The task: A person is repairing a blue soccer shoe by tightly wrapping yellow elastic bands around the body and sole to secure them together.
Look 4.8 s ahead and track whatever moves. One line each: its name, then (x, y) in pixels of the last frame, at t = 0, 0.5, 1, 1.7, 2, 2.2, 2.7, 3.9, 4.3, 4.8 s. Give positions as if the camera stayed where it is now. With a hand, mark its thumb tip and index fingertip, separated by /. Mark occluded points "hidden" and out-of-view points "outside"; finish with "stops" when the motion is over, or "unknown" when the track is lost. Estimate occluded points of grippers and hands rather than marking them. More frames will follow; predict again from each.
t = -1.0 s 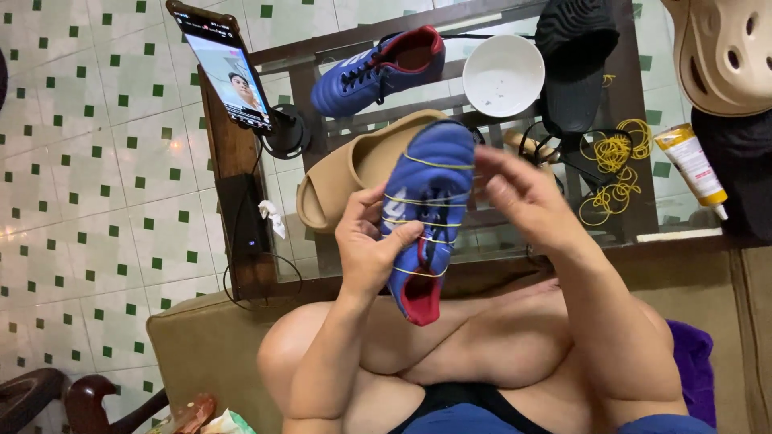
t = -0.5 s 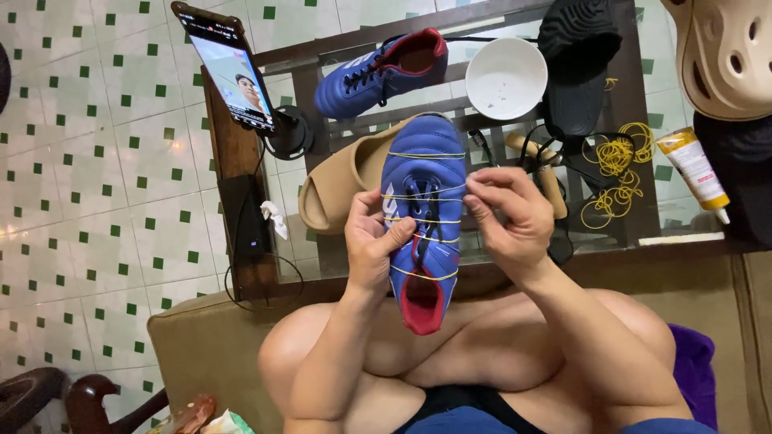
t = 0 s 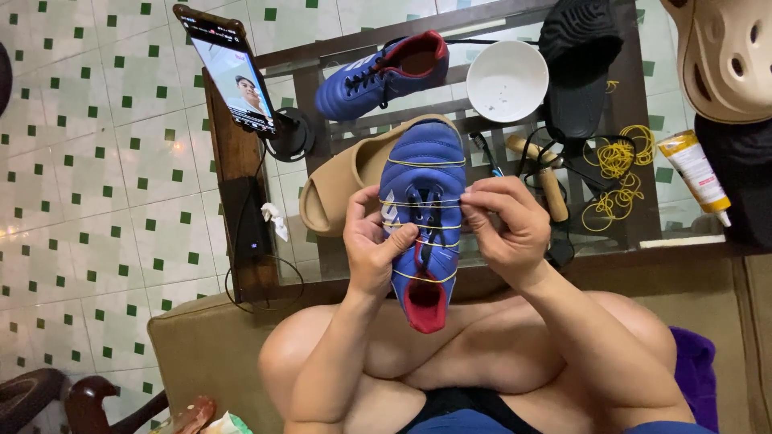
blue soccer shoe wrapped with yellow elastic bands: (423, 221) (429, 224) (434, 228) (474, 194) (485, 189) (490, 187) (506, 166) (517, 166) (477, 195) (471, 198)
left hand: (418, 225)/(381, 186) (414, 219)/(398, 190) (416, 219)/(404, 195) (407, 219)/(422, 174) (444, 227)/(437, 185) (448, 235)/(462, 205) (315, 158)/(271, 138) (308, 174)/(277, 158) (467, 221)/(441, 168) (480, 238)/(443, 183)
right hand: (463, 204)/(461, 197) (469, 202)/(468, 198) (473, 201)/(476, 203) (504, 158)/(484, 169) (522, 151)/(496, 162) (529, 149)/(502, 156) (531, 144)/(524, 147) (542, 142)/(535, 138) (499, 162)/(494, 162) (476, 180)/(478, 168)

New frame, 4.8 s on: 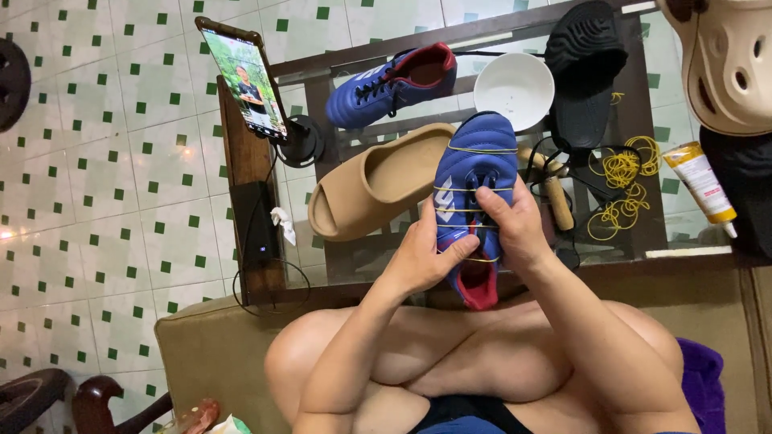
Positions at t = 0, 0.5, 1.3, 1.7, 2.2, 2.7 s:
blue soccer shoe wrapped with yellow elastic bands: (476, 205) (483, 197) (488, 193) (488, 193) (487, 195) (459, 210)
left hand: (485, 245)/(449, 189) (311, 161)/(236, 132) (297, 165)/(208, 137) (281, 173)/(199, 159) (408, 194)/(399, 163) (450, 227)/(448, 183)
right hand: (482, 187)/(484, 176) (484, 174)/(490, 168) (489, 168)/(495, 163) (490, 168)/(494, 166) (491, 173)/(497, 165) (506, 221)/(475, 163)

